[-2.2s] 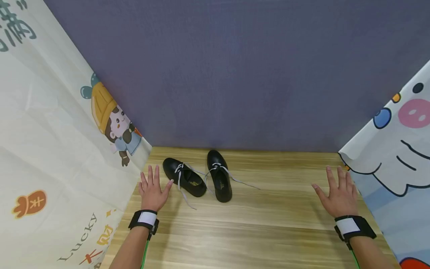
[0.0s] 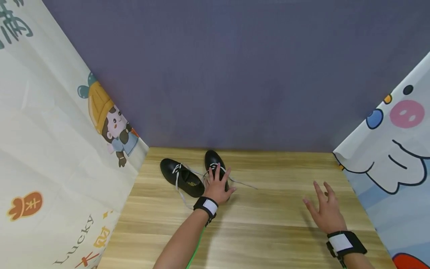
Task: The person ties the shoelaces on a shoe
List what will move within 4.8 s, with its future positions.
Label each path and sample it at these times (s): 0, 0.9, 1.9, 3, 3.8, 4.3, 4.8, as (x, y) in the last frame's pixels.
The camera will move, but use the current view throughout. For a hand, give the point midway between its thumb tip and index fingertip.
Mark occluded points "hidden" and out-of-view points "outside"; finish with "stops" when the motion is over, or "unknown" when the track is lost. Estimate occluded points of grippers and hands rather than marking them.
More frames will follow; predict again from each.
black leather shoe with white laces: (216, 170) (225, 178) (244, 203) (248, 216) (250, 224) stops
left hand: (234, 178) (239, 194) (259, 230) (248, 206) (249, 216) (245, 214) (232, 211)
right hand: (314, 192) (306, 190) (278, 190) (256, 207) (260, 214) (265, 221) (275, 208)

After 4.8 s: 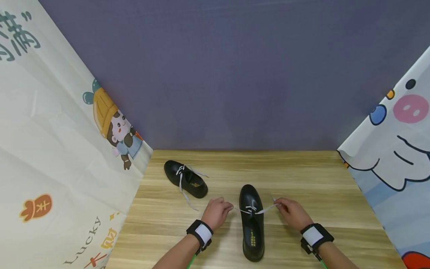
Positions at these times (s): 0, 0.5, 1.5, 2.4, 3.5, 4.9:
left hand: (235, 210) (240, 202) (252, 195) stops
right hand: (279, 207) (277, 200) (255, 204) (260, 190) (255, 197) (254, 202)

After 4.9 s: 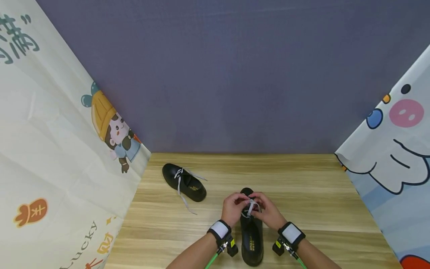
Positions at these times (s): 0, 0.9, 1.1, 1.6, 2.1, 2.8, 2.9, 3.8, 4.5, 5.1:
left hand: (251, 201) (239, 204) (230, 211) (221, 219) (239, 214) (246, 220) (245, 220) (240, 222) (245, 214) (251, 205)
right hand: (253, 205) (270, 206) (281, 208) (293, 217) (269, 214) (259, 224) (260, 223) (265, 227) (267, 218) (262, 204)

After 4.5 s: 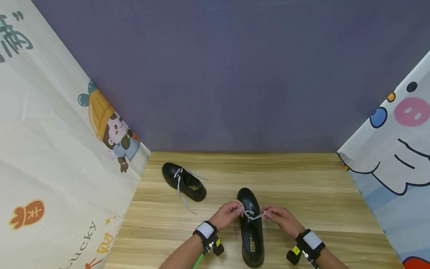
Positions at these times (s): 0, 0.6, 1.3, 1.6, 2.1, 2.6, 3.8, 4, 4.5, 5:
left hand: (245, 215) (252, 205) (251, 202) (252, 202) (254, 207) stops
right hand: (268, 219) (262, 205) (262, 206) (261, 209) (260, 206) (258, 207) (255, 207) stops

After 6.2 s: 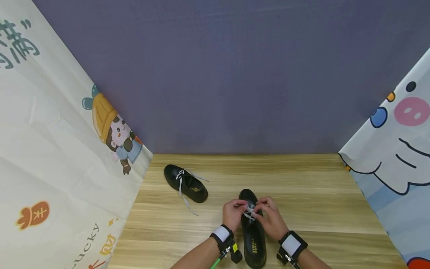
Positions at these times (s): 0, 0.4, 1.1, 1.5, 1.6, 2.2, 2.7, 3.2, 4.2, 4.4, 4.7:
left hand: (249, 206) (246, 208) (241, 209) (243, 209) (243, 209) (245, 209) (246, 214) stops

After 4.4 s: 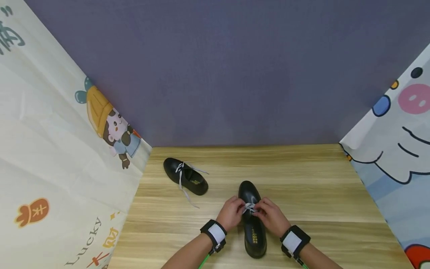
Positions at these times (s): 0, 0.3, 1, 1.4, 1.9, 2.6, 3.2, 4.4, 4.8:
right hand: (257, 214) (257, 214) (259, 213) (259, 211) (259, 211) (263, 213) (260, 209) (266, 211) (267, 210)

